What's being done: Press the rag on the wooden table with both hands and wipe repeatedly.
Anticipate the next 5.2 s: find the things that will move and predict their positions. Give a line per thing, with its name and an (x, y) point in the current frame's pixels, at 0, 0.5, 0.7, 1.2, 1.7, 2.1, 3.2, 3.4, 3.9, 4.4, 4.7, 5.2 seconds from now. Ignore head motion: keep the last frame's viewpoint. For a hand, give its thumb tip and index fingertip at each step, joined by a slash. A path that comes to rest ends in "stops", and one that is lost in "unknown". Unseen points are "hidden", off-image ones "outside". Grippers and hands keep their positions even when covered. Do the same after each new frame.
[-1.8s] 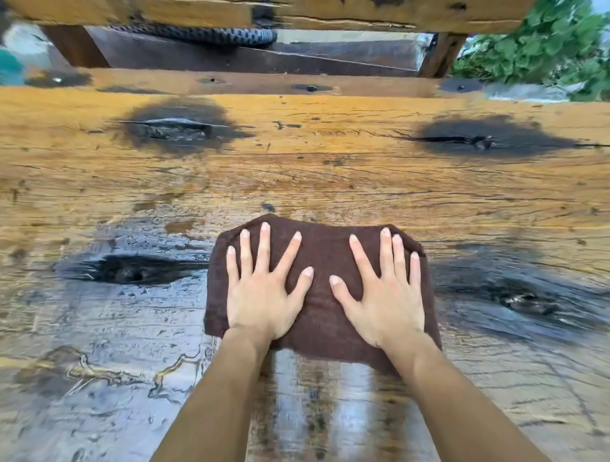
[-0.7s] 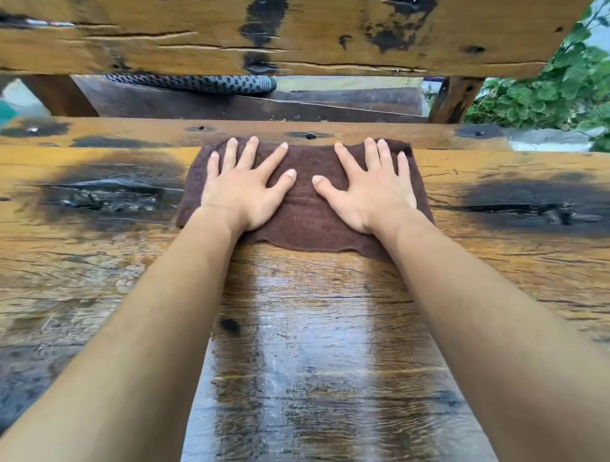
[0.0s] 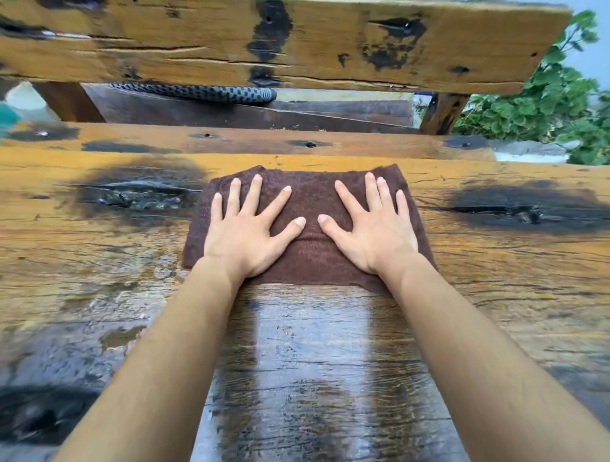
brown rag: (310, 228) (301, 371) outside outside outside outside outside outside (229, 268) (249, 196) (249, 193) (240, 240)
left hand: (301, 221)/(289, 186) (296, 394)/(282, 310) outside/(269, 387) outside outside unknown
right hand: (322, 217)/(339, 182) (320, 361)/(344, 293) outside/(344, 371) outside outside outside outside (222, 457)/(273, 374) (242, 247)/(277, 208) (258, 176)/(287, 149) (257, 176)/(286, 151) (249, 231)/(280, 196)

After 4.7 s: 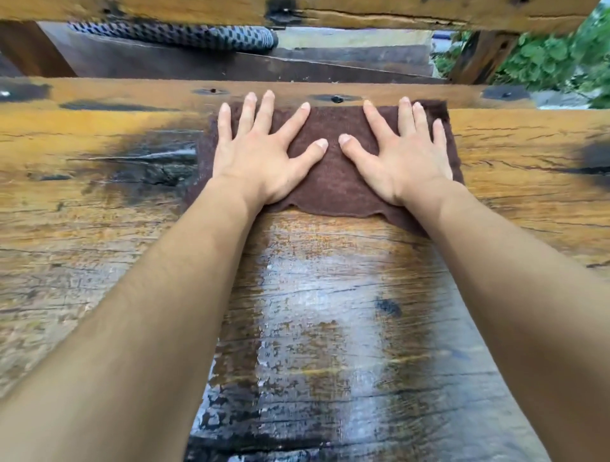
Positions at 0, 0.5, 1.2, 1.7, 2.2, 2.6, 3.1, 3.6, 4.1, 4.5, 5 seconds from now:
brown rag: (327, 161) (337, 223) outside outside hidden hidden hidden outside outside outside (201, 327)
left hand: (323, 142)/(305, 105) (330, 223)/(309, 170) outside/(316, 434) outside unknown
right hand: (344, 139)/(369, 104) (354, 212)/(378, 163) outside/(418, 403) outside unknown

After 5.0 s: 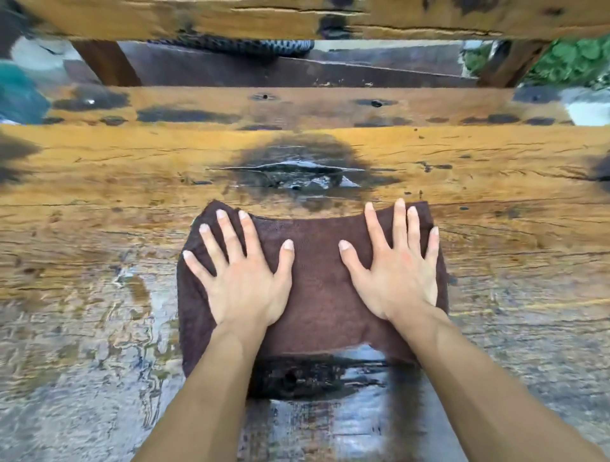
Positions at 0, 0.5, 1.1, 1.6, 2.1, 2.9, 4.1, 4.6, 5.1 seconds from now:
brown rag: (314, 285) (305, 184) (302, 180) (299, 287) (300, 432) outside outside outside (155, 326)
left hand: (286, 242)/(239, 213) (283, 150)/(246, 124) (281, 155)/(262, 128) (267, 265)/(248, 229) (260, 417)/(240, 361) outside outside (129, 432)/(120, 376) (146, 279)/(133, 238)
right hand: (347, 241)/(372, 203) (331, 152)/(352, 122) (330, 153)/(348, 124) (329, 255)/(346, 213) (341, 406)/(361, 342) outside outside (188, 446)/(225, 375) (174, 292)/(209, 242)

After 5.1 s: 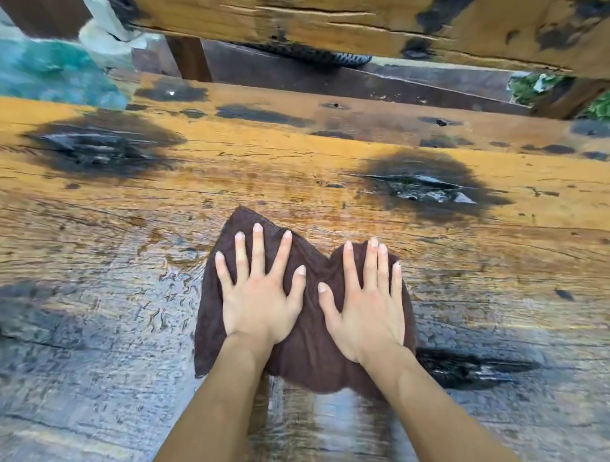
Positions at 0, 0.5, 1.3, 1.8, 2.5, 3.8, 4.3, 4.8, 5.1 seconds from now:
brown rag: (307, 312) (306, 220) (309, 173) (312, 200) (300, 372) outside outside outside outside
left hand: (299, 270)/(284, 232) (303, 186)/(291, 156) (308, 141)/(306, 124) (311, 179)/(313, 152) (281, 348)/(271, 301) outside outside outside outside/(173, 453)
right hand: (326, 283)/(352, 242) (321, 193)/(347, 163) (323, 147)/(331, 125) (326, 185)/(333, 154) (330, 354)/(350, 302) outside outside outside outside

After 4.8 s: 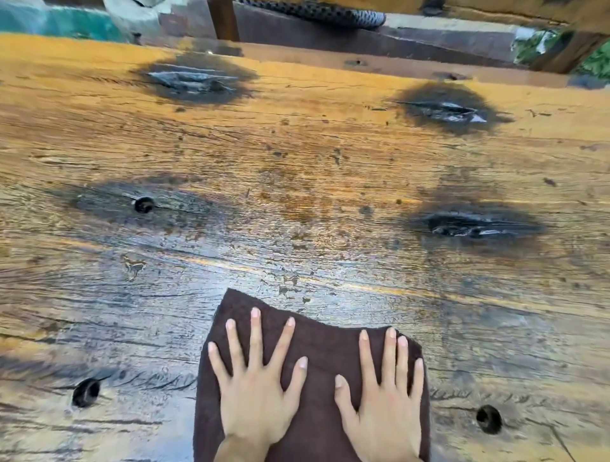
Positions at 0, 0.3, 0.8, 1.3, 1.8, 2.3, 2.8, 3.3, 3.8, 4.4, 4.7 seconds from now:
brown rag: (314, 395) (312, 338) (313, 248) (313, 163) (314, 107) (315, 102) (306, 144) (286, 233) (257, 330) (229, 432) (225, 443)
left hand: (302, 364)/(288, 323) (300, 311)/(287, 275) (302, 222)/(289, 195) (302, 136)/(289, 113) (305, 77)/(294, 58) (302, 78)/(294, 61) (290, 130)/(284, 107) (270, 222)/(267, 195) (237, 323)/(232, 288) (206, 421)/(203, 378) (202, 433)/(199, 389)
right hand: (341, 379)/(366, 336) (341, 315)/(364, 281) (338, 227)/(358, 200) (334, 138)/(351, 116) (331, 82)/(346, 64) (329, 83)/(343, 65) (320, 133)/(336, 111) (303, 224)/(325, 194) (278, 320)/(304, 285) (254, 430)/(283, 377) (250, 431)/(279, 381)

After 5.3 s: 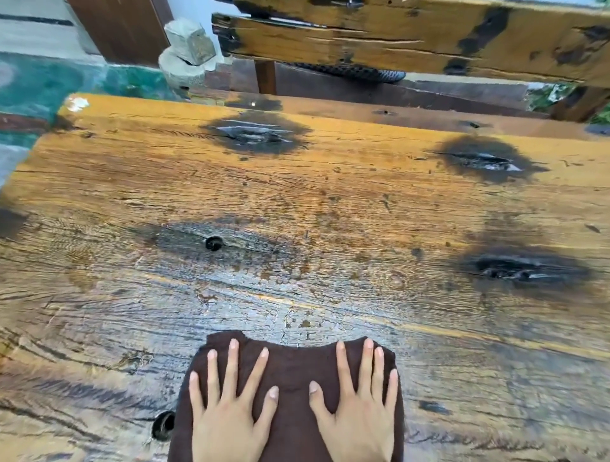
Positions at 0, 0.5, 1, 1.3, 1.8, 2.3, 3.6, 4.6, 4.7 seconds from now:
brown rag: (289, 412) (285, 296) (284, 199) (287, 172) (294, 145) (297, 140) (261, 297) (205, 427) (201, 422)
left hand: (275, 389)/(265, 357) (274, 271)/(266, 244) (277, 176)/(271, 155) (282, 146)/(276, 129) (287, 115)/(280, 102) (289, 105)/(280, 105) (242, 291)/(233, 260) (201, 451)/(172, 397) (193, 430)/(139, 374)
right hand: (314, 388)/(342, 346) (310, 272)/(335, 247) (303, 179)/(325, 159) (305, 151)/(326, 134) (307, 120)/(327, 108) (307, 114)/(325, 108) (265, 296)/(287, 269) (217, 432)/(245, 377) (217, 420)/(247, 370)

